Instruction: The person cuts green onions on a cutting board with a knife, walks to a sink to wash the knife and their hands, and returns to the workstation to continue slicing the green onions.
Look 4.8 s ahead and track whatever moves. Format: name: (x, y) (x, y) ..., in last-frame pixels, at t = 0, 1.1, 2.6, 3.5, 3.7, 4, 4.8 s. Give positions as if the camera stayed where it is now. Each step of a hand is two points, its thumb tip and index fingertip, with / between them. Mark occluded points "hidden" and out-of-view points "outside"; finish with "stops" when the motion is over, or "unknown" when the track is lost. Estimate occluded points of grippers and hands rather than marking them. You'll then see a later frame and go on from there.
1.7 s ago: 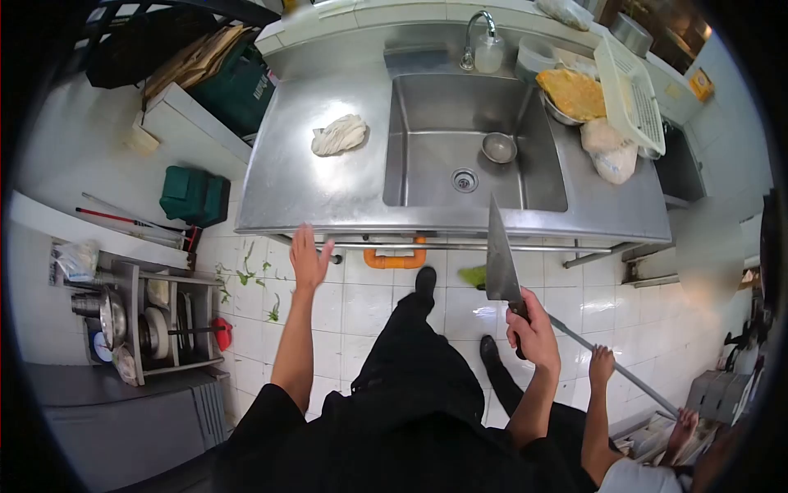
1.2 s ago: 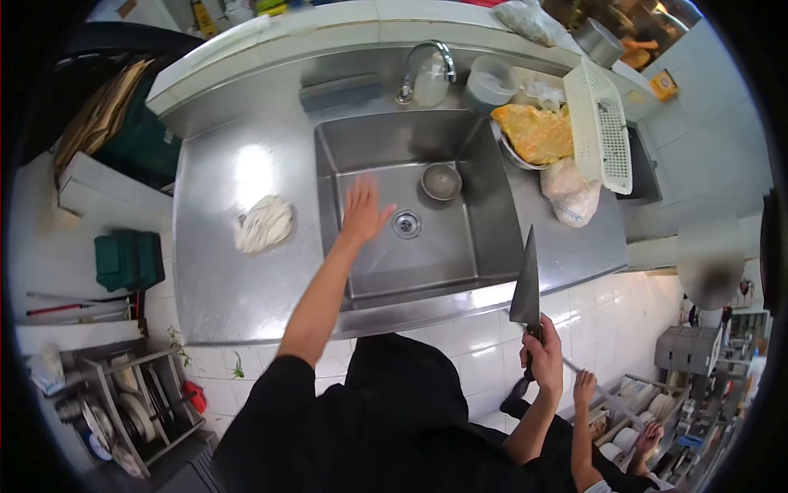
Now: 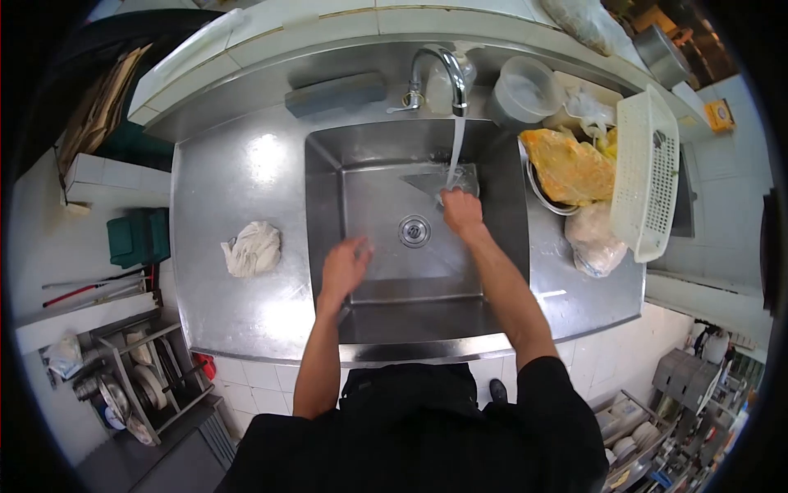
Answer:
chef's knife with black handle: (433, 185) (465, 202) (441, 201) (468, 199) (474, 199) (471, 208) (462, 201)
left hand: (372, 249)/(364, 238) (427, 212)/(434, 173) (410, 218)/(410, 179) (456, 155)/(455, 163) (471, 171)/(467, 170) (452, 187)/(455, 175) (449, 203)/(447, 193)
right hand: (450, 206)/(446, 196) (479, 227)/(491, 219) (458, 224)/(465, 218) (461, 179)/(462, 180) (491, 202)/(488, 193) (494, 214)/(489, 204) (486, 200)/(479, 197)

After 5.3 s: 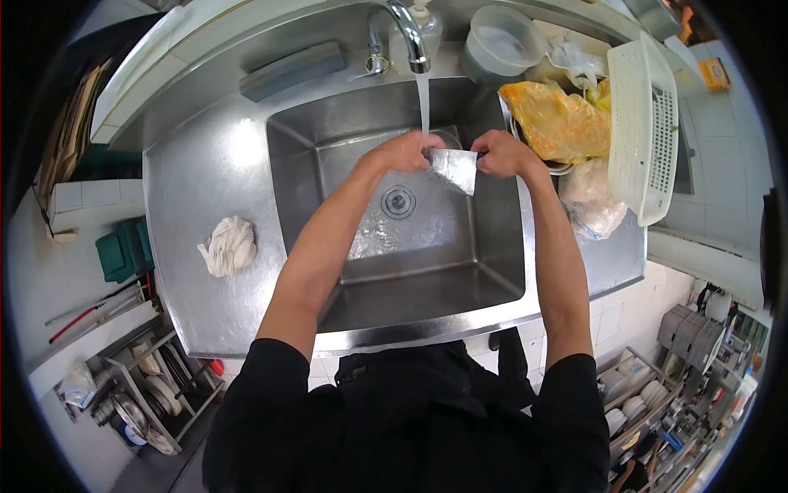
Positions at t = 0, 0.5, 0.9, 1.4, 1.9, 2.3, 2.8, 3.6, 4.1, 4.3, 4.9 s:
chef's knife with black handle: (457, 168) (453, 168) (450, 169) (449, 169) (447, 173) (455, 176) (444, 166) (443, 164) (437, 161) (439, 162) (444, 169)
left hand: (430, 173)/(441, 154) (422, 172)/(435, 152) (421, 175)/(433, 154) (417, 174)/(432, 151) (415, 178)/(430, 161) (427, 180)/(433, 165) (425, 174)/(427, 152) (423, 169)/(418, 157) (419, 169)/(416, 151) (425, 163)/(416, 153) (427, 157)/(424, 155)
right hand: (487, 164)/(476, 158) (489, 168)/(479, 165) (486, 169)/(478, 166) (487, 170)/(483, 164) (485, 175)/(480, 172) (487, 178)/(484, 176) (476, 165)/(470, 163) (474, 163)/(471, 161) (470, 157)/(467, 156) (467, 160)/(466, 158) (477, 169)/(469, 165)

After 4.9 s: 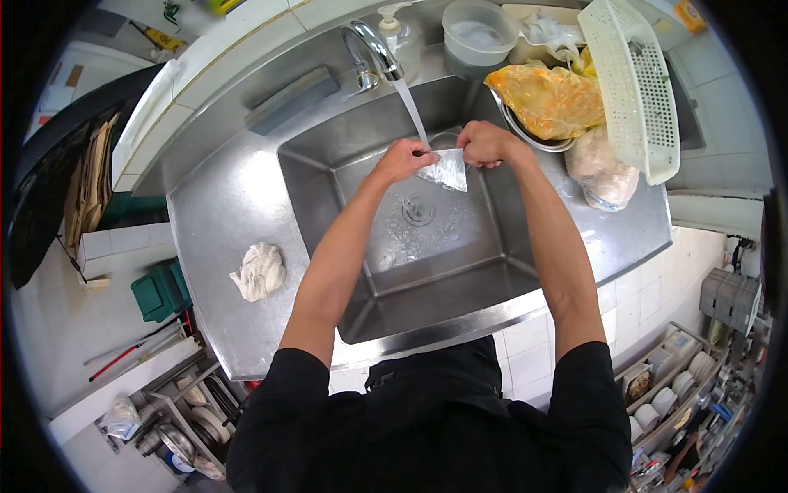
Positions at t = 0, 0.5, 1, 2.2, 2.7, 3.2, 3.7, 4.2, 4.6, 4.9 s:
chef's knife with black handle: (448, 168) (440, 167) (436, 164) (394, 124) (476, 208) (419, 145) (468, 180) (397, 158) (408, 143) (476, 187)
left hand: (431, 159)/(429, 158) (417, 165)/(418, 163) (424, 151)/(410, 158) (457, 128)/(452, 130) (446, 132)/(435, 128) (410, 169)/(412, 171) (440, 136)/(437, 144) (387, 143)/(395, 146) (395, 133)/(402, 138) (429, 121)/(427, 134)
right hand: (479, 161)/(471, 159) (466, 159)/(458, 158) (458, 153)/(452, 152) (446, 158)/(440, 156) (503, 229)/(493, 222) (440, 182)/(433, 168) (477, 220)/(477, 197) (399, 153)/(405, 143) (424, 158)/(426, 148) (494, 222)/(497, 208)

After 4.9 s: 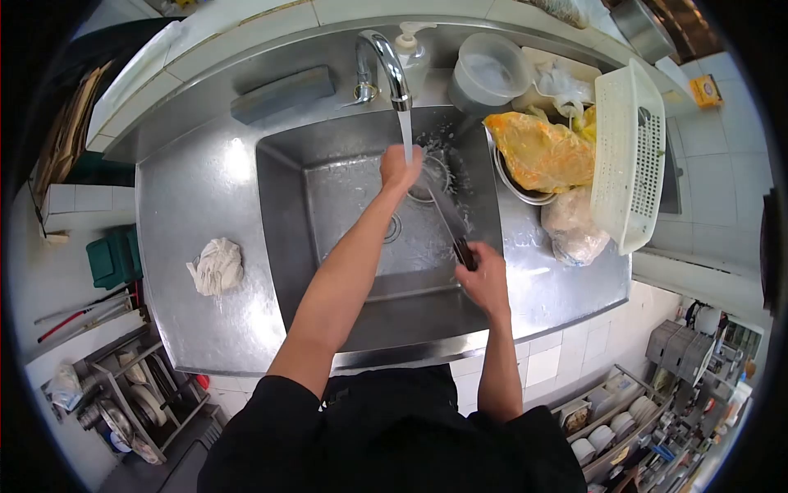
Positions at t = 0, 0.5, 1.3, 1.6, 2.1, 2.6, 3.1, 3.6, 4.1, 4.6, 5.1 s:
chef's knife with black handle: (451, 224) (483, 278) (488, 299) (474, 293) (463, 291) (457, 290) (457, 285) (469, 274) (447, 266) hidden hidden
chrome gooseneck faucet: (379, 43) (379, 43) (381, 40) (356, 48) (325, 45) (327, 38) (324, 36) (326, 49) (328, 76) stops
left hand: (417, 147)/(412, 158) (364, 109)/(349, 85) (373, 126)/(362, 107) (365, 69)/(405, 89) (296, 137)/(324, 111) (265, 96)/(308, 78) (289, 97)/(315, 88) (362, 112)/(355, 90) (334, 278)/(340, 267) (326, 295)/(332, 287) unknown
right hand: (462, 263)/(467, 249) (473, 321)/(478, 309) (471, 340)/(476, 334) (463, 332)/(468, 324) (455, 328)/(457, 317) (450, 325)/(453, 316) (450, 320)/(452, 311) (457, 314)/(465, 298) (451, 290)/(455, 279) (429, 291)/(427, 282) unknown

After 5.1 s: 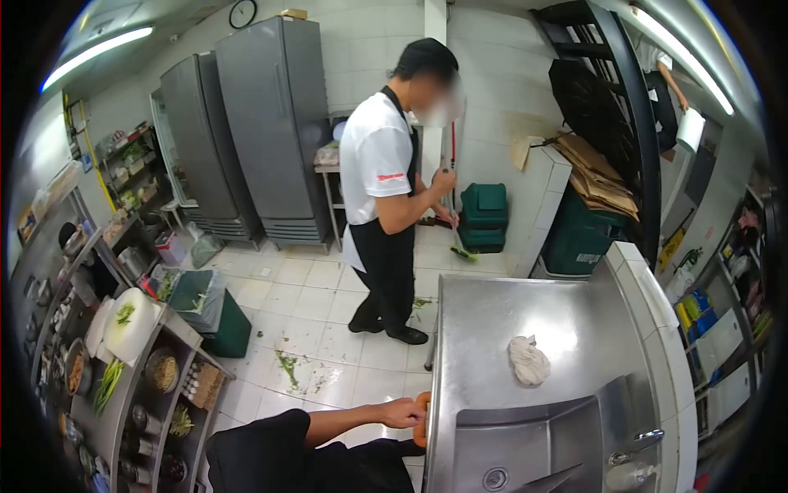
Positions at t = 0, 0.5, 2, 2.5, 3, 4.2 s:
chef's knife with black handle: hidden (514, 462) (138, 309) (125, 322) stops
single green onion stalk: hidden hidden hidden hidden (113, 370) (122, 334)

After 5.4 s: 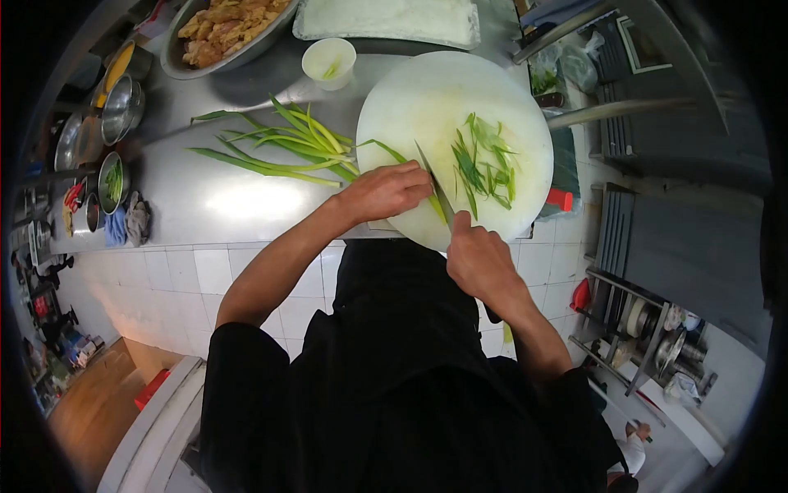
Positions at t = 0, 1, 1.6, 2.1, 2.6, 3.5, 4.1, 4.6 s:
chef's knife with black handle: (442, 197) (469, 210) (438, 197) (434, 182) (460, 204) (429, 186) (465, 208) (468, 207)
left hand: (415, 201)/(421, 195) (400, 185)/(409, 178) (401, 186)/(409, 180) (396, 179)/(407, 173) (402, 198)/(415, 187) (398, 197)/(411, 190) (395, 179)/(410, 170) (404, 170)/(419, 164)
right hand: (462, 247)/(465, 237) (482, 245)/(489, 234) (456, 238)/(461, 229) (453, 203)/(462, 197) (477, 239)/(481, 224) (447, 218)/(455, 211) (487, 235)/(486, 217) (489, 236)/(490, 220)

